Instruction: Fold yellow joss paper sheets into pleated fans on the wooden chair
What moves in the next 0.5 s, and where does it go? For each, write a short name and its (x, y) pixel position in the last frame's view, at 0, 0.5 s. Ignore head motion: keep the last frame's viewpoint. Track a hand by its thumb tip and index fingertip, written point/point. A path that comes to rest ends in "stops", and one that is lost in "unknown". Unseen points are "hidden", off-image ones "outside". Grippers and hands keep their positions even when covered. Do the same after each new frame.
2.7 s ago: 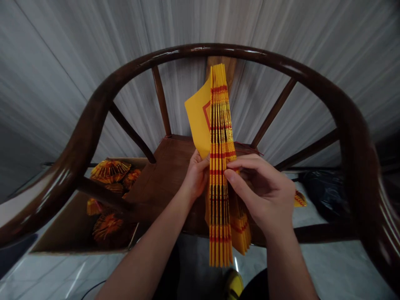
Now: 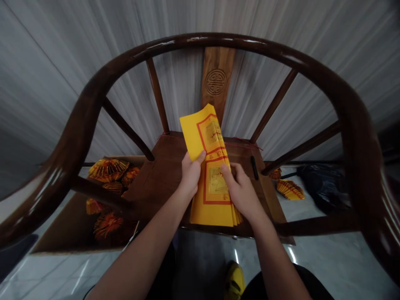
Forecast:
stack of folded yellow joss paper: (211, 164) (205, 181)
left hand: (207, 150)/(202, 148) (196, 176)/(209, 161)
right hand: (224, 167)/(224, 165) (220, 186)/(221, 190)

